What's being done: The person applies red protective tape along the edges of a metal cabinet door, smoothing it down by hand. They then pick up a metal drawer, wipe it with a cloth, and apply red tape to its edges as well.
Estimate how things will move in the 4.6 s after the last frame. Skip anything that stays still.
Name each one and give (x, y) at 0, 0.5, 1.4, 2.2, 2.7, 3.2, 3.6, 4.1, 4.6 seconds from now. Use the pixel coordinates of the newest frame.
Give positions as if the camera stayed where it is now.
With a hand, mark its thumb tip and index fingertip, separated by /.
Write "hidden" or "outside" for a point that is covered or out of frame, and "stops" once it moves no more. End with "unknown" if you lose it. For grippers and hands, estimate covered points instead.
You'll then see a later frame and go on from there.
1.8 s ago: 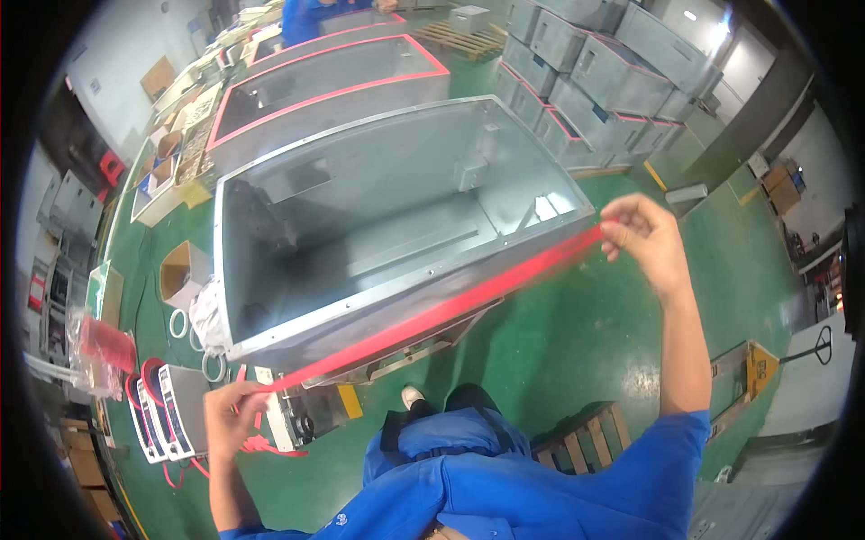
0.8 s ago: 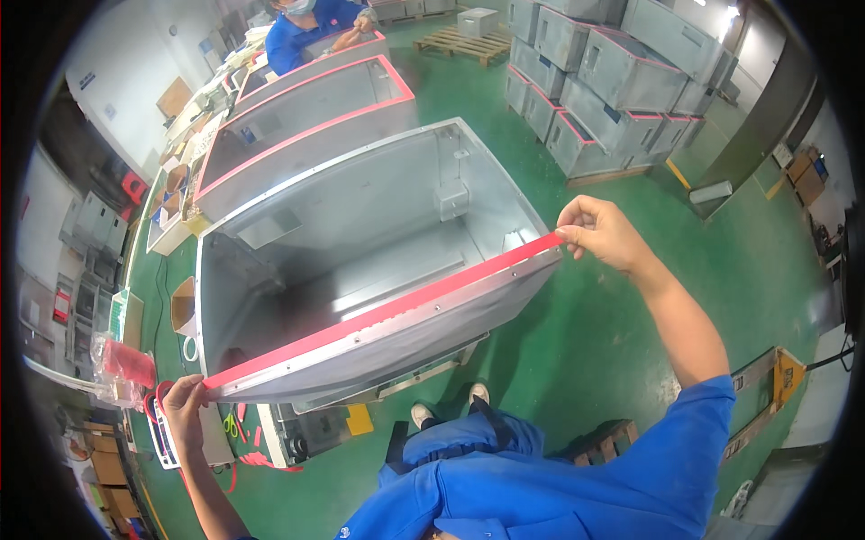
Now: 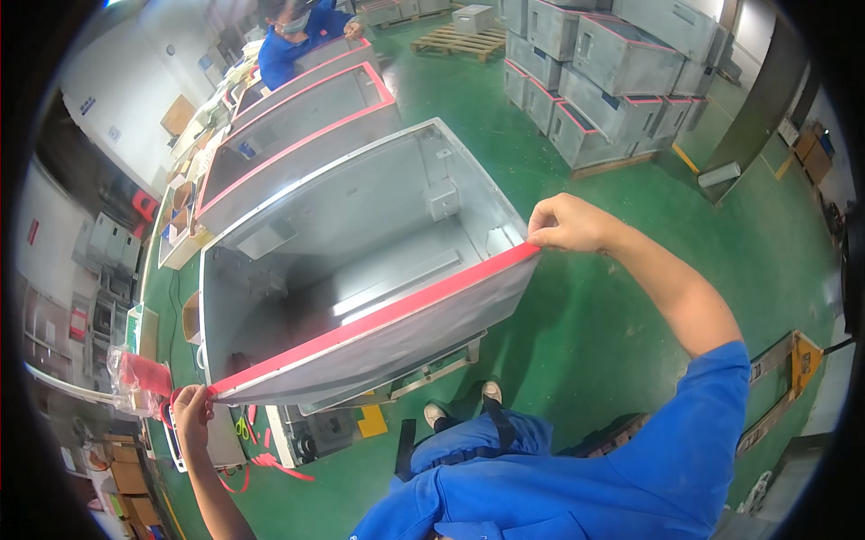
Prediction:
red tape strip: (378, 319) (382, 318) (386, 320) (372, 330) (369, 330) (358, 335) (355, 336) (355, 337) (327, 344)
right hand: (534, 241)/(538, 240) (533, 242)/(537, 241) (534, 243)/(539, 242) (538, 242)/(545, 240) (541, 234)/(544, 229) (539, 237)/(546, 230) (542, 234)/(548, 229) (544, 234)/(549, 227) (521, 268)/(515, 236)

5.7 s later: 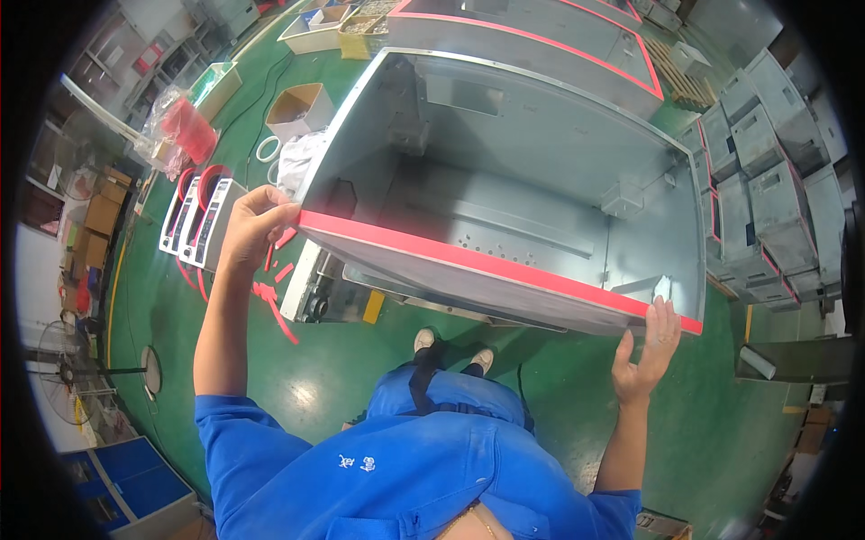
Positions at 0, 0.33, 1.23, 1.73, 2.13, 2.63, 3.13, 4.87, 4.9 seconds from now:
gray metal cabinet box: (507, 196) (507, 196) (507, 196) (507, 196) (507, 196) (507, 196) (507, 196) (537, 230) (537, 232)
red tape strip: (503, 267) (499, 266) (460, 254) (455, 252) (454, 250) (444, 244) (489, 264) (564, 319) (556, 319)
left hand: (293, 208)/(285, 207) (295, 210)/(286, 208) (309, 208)/(304, 209) (313, 207)/(308, 207) (318, 206)/(312, 207) (296, 210)/(300, 196) (288, 233)/(294, 213) (387, 336)/(417, 289) (379, 316)/(411, 269)
right hand: (633, 333)/(654, 306) (632, 335)/(654, 306) (526, 308)/(536, 270) (531, 307)/(538, 269) (534, 308)/(542, 270) (420, 280)/(416, 234) (361, 268)/(358, 225) (633, 323)/(649, 297) (604, 330)/(624, 301)

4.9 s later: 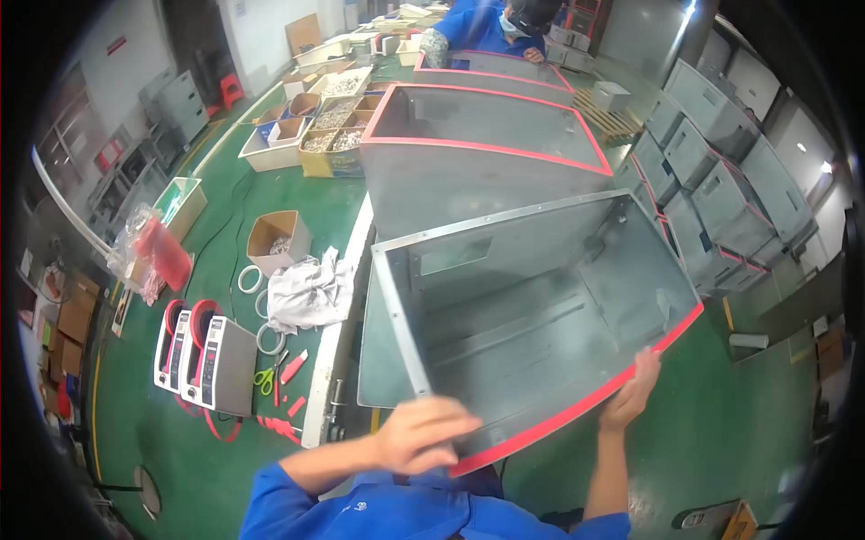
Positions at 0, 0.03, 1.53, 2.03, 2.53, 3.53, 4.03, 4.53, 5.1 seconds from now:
gray metal cabinet box: (530, 324) (530, 326) (513, 318) (503, 328) (541, 326) (544, 365) (563, 372) (606, 364) (516, 327)
red tape strip: (588, 402) (582, 405) (583, 411) (583, 411) (594, 411) (607, 438) (654, 408) (689, 332) (583, 237)
left hand: (462, 458)/(476, 416) (452, 444)/(467, 402) (425, 402)/(431, 362) (413, 419)/(429, 368) (430, 414)/(435, 366) (449, 508)/(483, 470) (485, 335)/(534, 332) (542, 393)/(572, 373) (509, 431)/(513, 385)
right hand: (636, 383)/(643, 358) (616, 397)/(625, 369) (594, 430)/(599, 398) (693, 323)/(697, 296) (663, 355)/(675, 331) (474, 463)/(458, 446) (518, 477)/(502, 458) (612, 446)/(600, 432) (639, 395)/(625, 384)

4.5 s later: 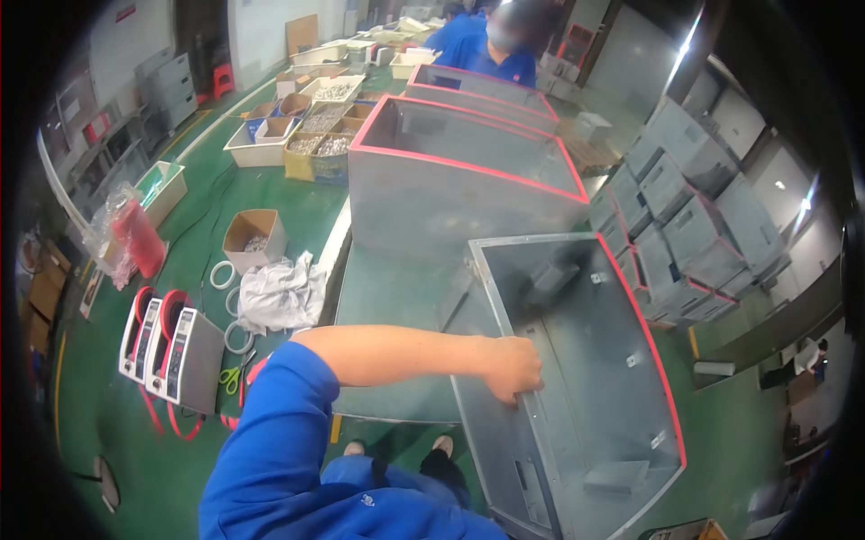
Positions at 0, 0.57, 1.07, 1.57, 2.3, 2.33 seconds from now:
gray metal cabinet box: (568, 378) (480, 341) (455, 333) (468, 325) stops
red tape strip: (651, 344) (548, 254) (493, 229) (474, 217) stops
red tape strip: (151, 409) (151, 409) (151, 409) (151, 409) (150, 392) (149, 390)
left hand: (506, 403)/(535, 384) (474, 440)/(477, 395) (474, 436)/(501, 381) (383, 484)/(383, 463) (156, 397)/(149, 394) (152, 394)/(146, 391)
right hand: (576, 457)/(563, 444) (601, 408)/(587, 398) (597, 397)/(585, 389) (489, 454)/(486, 445) (437, 483)/(438, 481) (437, 483)/(437, 482)

